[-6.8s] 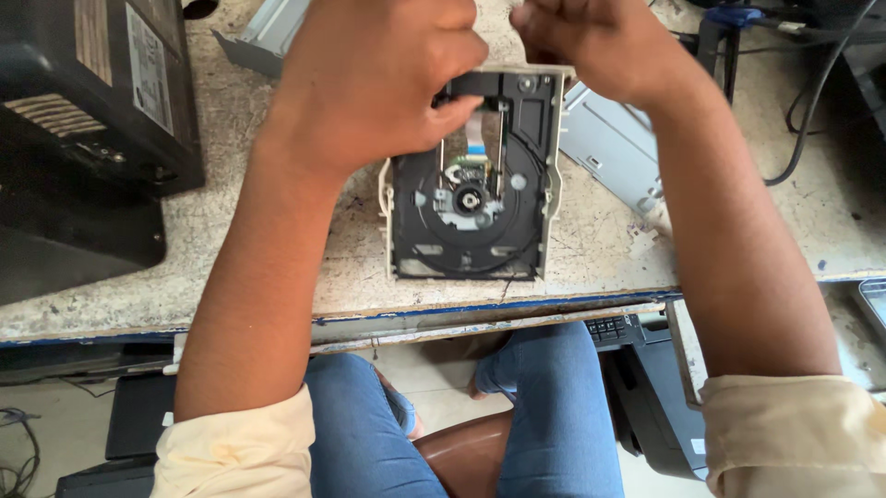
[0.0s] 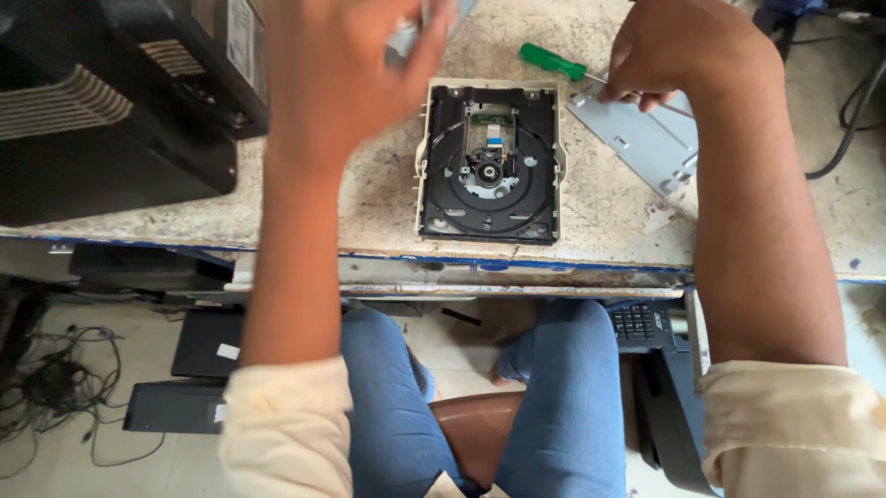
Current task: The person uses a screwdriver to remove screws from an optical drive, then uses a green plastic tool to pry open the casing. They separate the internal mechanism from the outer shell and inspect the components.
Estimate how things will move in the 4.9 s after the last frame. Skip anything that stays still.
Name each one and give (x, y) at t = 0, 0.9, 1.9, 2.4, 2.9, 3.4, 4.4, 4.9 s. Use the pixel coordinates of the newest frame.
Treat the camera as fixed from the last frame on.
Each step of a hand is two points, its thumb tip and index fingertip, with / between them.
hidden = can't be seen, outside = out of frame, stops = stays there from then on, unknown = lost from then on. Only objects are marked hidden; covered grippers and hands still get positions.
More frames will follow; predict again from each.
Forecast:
optical drive mechanism in beige frame: (490, 162) (498, 167) (496, 168) (506, 178) (524, 182) (525, 185) (514, 185) (517, 183)
green-handled screwdriver: (570, 69) hidden (513, 63) stops
right hand: (607, 98)/(619, 89) (500, 84)/(497, 78) (522, 72)/(510, 74) (517, 77)/(509, 73) (533, 60)/(526, 51) (540, 65)/(534, 53) (585, 29)/(543, 52) (567, 14)/(535, 57)

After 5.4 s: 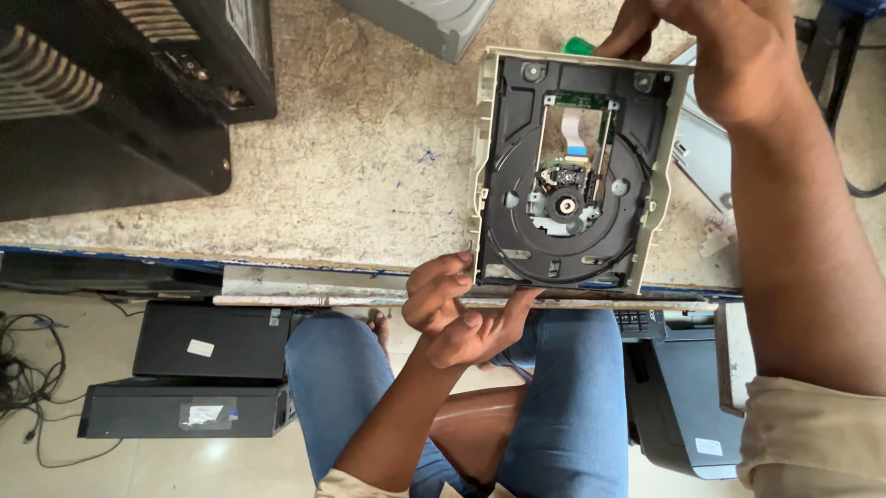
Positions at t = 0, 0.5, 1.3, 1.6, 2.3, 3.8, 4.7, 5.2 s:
optical drive mechanism in beige frame: (570, 177) (571, 175) (572, 177) (575, 175) (577, 176) (583, 168) stops
left hand: (539, 279)/(472, 322) (544, 279)/(480, 317) (538, 281)/(549, 287) (537, 281)/(551, 285) (538, 282)/(547, 288) (535, 276)/(547, 284) (543, 279)/(553, 283) (547, 287)/(561, 275)
right hand: (682, 10)/(645, 31) (653, 18)/(624, 41) (664, 24)/(627, 44) (687, 16)/(641, 33) (701, 14)/(653, 31) (577, 108)/(530, 78) (591, 94)/(547, 68) (575, 40)/(585, 48)

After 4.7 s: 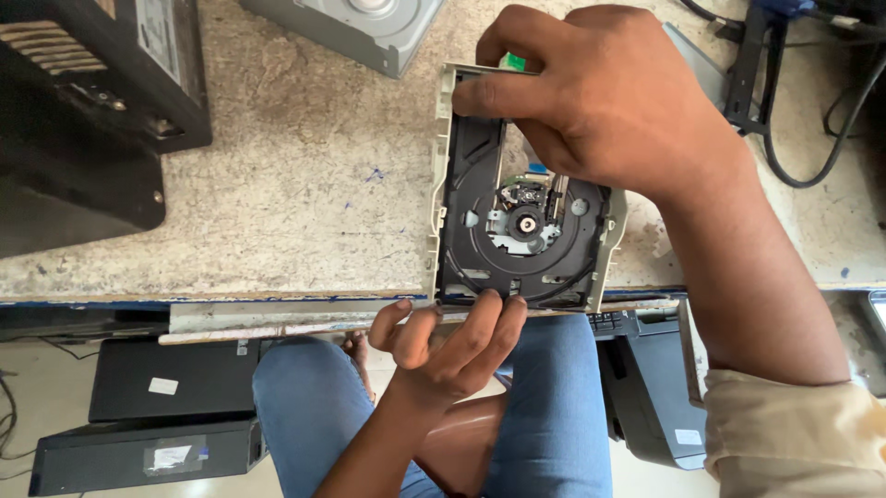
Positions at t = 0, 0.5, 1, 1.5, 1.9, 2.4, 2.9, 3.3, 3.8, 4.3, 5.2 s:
optical drive mechanism in beige frame: (529, 191) (523, 191) (513, 193) (514, 199) (512, 200) (513, 197) (518, 194) (523, 201) (530, 209) (523, 211) (521, 209)
left hand: (503, 302)/(513, 307) (508, 310)/(520, 298) (505, 308)/(518, 299) (511, 308)/(520, 309) (516, 307)/(520, 307) (514, 313)/(525, 305) (519, 312)/(531, 308) (522, 313)/(530, 308) (516, 319)/(529, 312) (509, 318)/(518, 314) (509, 316)/(519, 308)
right hand: (525, 121)/(477, 100) (502, 70)/(516, 75) (490, 68)/(500, 72) (489, 72)/(500, 71) (489, 75)/(496, 71) outside/(523, 68) outside/(533, 60) outside/(552, 58) outside/(571, 76) outside/(572, 97) outside/(572, 97)

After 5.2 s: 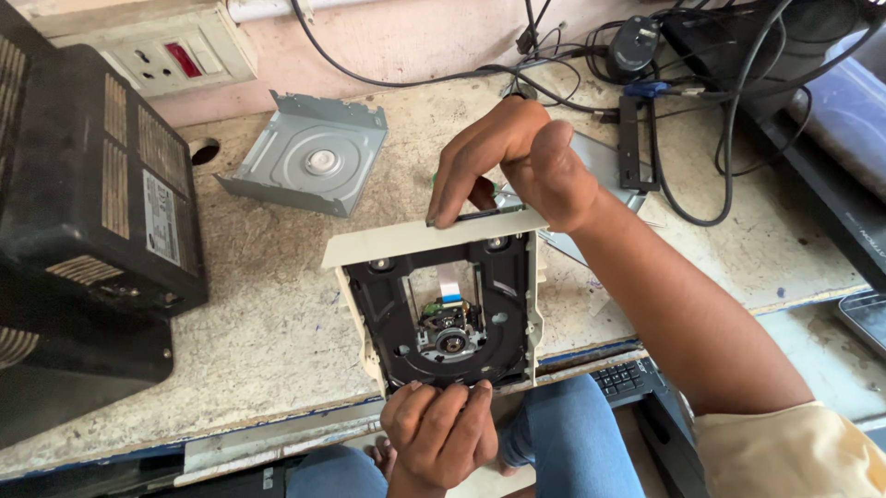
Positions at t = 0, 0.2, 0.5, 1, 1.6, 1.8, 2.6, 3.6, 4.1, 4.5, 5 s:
optical drive mechanism in beige frame: (443, 304) (442, 298) (442, 297) (446, 288) (445, 287) (445, 287) (441, 284) (440, 282) (440, 278) (439, 285) (424, 292)
left hand: (481, 395)/(487, 386) (482, 391)/(487, 384) (484, 386)/(487, 380) (483, 388)/(489, 370) (483, 383)/(488, 370) (484, 383)/(489, 369) (486, 379)/(492, 372) (479, 366)/(385, 347) (477, 367)/(379, 336) (473, 360)/(371, 335) (463, 359)/(357, 348)
right hand: (573, 134)/(449, 218) (553, 117)/(447, 206) (480, 170)/(444, 192) (496, 209)/(438, 191) (491, 202)/(437, 196) (494, 204)/(437, 198) (486, 204)/(442, 195) (467, 201)/(438, 191) (463, 196)/(437, 188) (435, 200)/(416, 196) (437, 159)/(448, 162)

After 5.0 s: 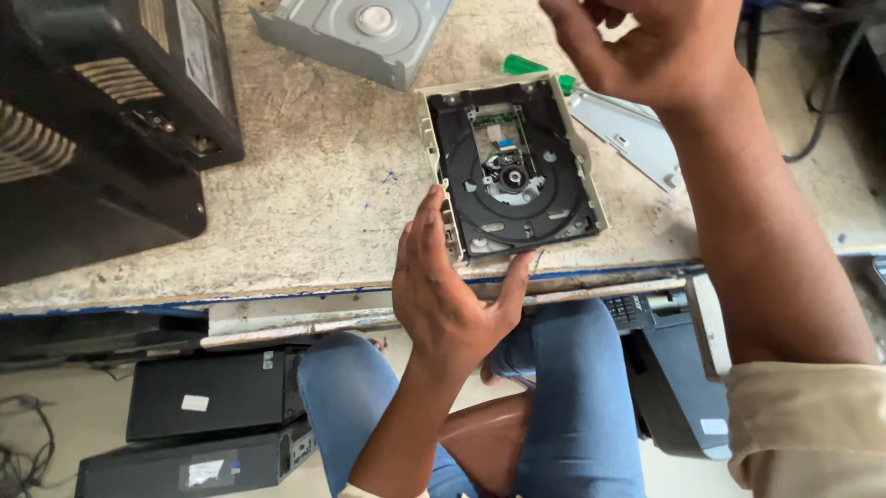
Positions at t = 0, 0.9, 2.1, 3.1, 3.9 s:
optical drive mechanism in beige frame: (509, 167) (504, 143) (537, 172) (534, 171) (541, 175)
left hand: (527, 252)/(434, 211) (484, 295)/(386, 210) (502, 243)/(414, 178) (542, 263)/(422, 180) (543, 264)/(427, 180)
right hand: (559, 6)/(567, 15) (590, 223)/(591, 196) (659, 158)/(624, 141) (588, 194)/(601, 143) (575, 187)/(605, 150)

